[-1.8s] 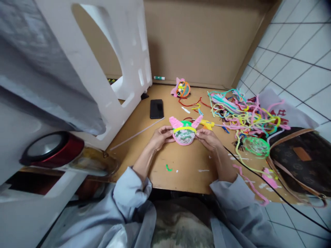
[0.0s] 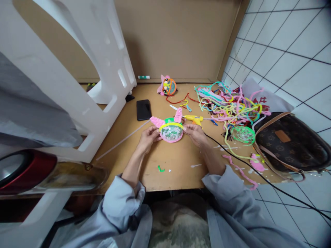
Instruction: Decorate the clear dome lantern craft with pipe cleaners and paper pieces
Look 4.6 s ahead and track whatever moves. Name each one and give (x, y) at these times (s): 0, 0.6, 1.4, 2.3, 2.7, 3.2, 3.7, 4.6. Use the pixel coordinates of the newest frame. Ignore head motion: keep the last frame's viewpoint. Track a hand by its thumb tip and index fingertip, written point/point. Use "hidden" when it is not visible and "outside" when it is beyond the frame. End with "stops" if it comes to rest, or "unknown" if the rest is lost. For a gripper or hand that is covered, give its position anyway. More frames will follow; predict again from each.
right hand: (181, 129)/(183, 130) (181, 130)/(184, 130) (181, 128)/(186, 130) (181, 129)/(185, 127) (181, 129)/(183, 125) (181, 128)/(183, 125) (181, 128)/(183, 125) (172, 133)/(177, 130)

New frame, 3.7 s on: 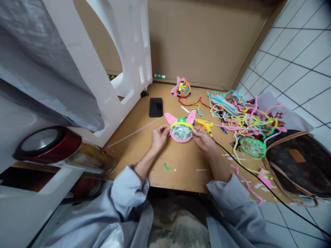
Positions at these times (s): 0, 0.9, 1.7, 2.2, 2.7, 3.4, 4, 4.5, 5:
clear dome lantern with green wrap, yellow band and pink ears: (181, 130) (176, 130) (174, 129) (175, 129) (175, 129) (174, 128) (169, 119) stops
yellow hot glue gun: (205, 124) (205, 124) (205, 124) (205, 124) (205, 124) (205, 124) (205, 123) (199, 118) (193, 121)
long translucent glue stick: (221, 126) (221, 126) (221, 126) (221, 126) (221, 126) (221, 126) (230, 123) (255, 120) (250, 123)
left hand: (171, 128)/(170, 131) (180, 132)/(168, 128) (179, 130)/(167, 126) (179, 130)/(167, 126) (179, 131)/(168, 126) (177, 129)/(167, 125) (168, 121)/(165, 118) (165, 118)/(165, 118) (166, 118)/(166, 119)
right hand: (191, 131)/(193, 128) (183, 134)/(188, 131) (183, 132)/(185, 133) (181, 133)/(186, 133) (180, 134)/(186, 133) (191, 128)/(193, 127) (204, 126)/(212, 125) (197, 124)/(202, 122) (192, 127)/(195, 125)

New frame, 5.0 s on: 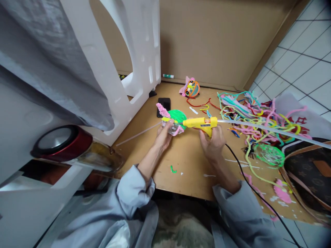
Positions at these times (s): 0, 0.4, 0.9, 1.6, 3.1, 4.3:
long translucent glue stick: (269, 129) (269, 131) (268, 133) (269, 135) (269, 138) (271, 146)

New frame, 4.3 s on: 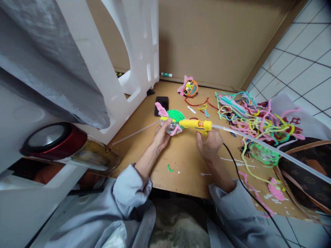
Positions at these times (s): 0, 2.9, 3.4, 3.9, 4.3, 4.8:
clear dome lantern with green wrap, yellow band and pink ears: (172, 121) hidden (193, 150) (195, 153) (196, 155) (195, 157)
yellow hot glue gun: (197, 125) (192, 125) (191, 128) stops
long translucent glue stick: (266, 145) (281, 146) (285, 150) (261, 140) (268, 146) (270, 130)
right hand: (199, 132)/(202, 127) (207, 124)/(205, 127) (210, 123)/(209, 127) (209, 124)/(208, 127) (213, 129)/(211, 129) (215, 128)/(211, 131)

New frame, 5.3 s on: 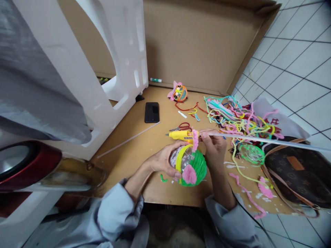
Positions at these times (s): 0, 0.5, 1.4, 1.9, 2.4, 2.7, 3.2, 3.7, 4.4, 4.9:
clear dome lantern with green wrap, yellow band and pink ears: (188, 164) (188, 164) (189, 161) (170, 131) (162, 126) (160, 126) (158, 128) stops
yellow hot glue gun: (182, 135) (182, 135) (183, 131) (209, 112) (200, 123) (194, 129) (189, 131) stops
long translucent glue stick: (264, 140) (264, 149) (231, 129) (242, 120) (244, 133) (235, 133) (243, 141) stops
left hand: (180, 181)/(190, 147) (181, 179)/(190, 148) (180, 173)/(191, 143) (159, 132)/(166, 124) (156, 123)/(158, 123) (156, 123)/(159, 123) (160, 125)/(157, 126) (161, 125)/(156, 126) (161, 125)/(156, 124) (162, 126)/(157, 127)
right hand: (202, 133)/(200, 137) (201, 133)/(198, 135) (192, 137)/(189, 136) (201, 122)/(208, 118) (188, 133)/(195, 131) (184, 135)/(192, 139) (187, 137)/(190, 134) (188, 137)/(190, 134) (190, 139)/(190, 138) (190, 140)/(190, 137)

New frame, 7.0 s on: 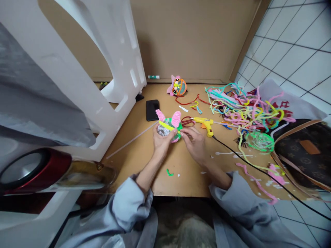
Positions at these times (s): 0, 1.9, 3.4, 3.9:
clear dome lantern with green wrap, yellow band and pink ears: (169, 127) (172, 131) stops
left hand: (176, 130)/(162, 124) (152, 123)/(161, 126) (158, 129)/(159, 132) (160, 132)/(159, 134)
right hand: (182, 133)/(178, 134) (184, 131)/(188, 133) stops

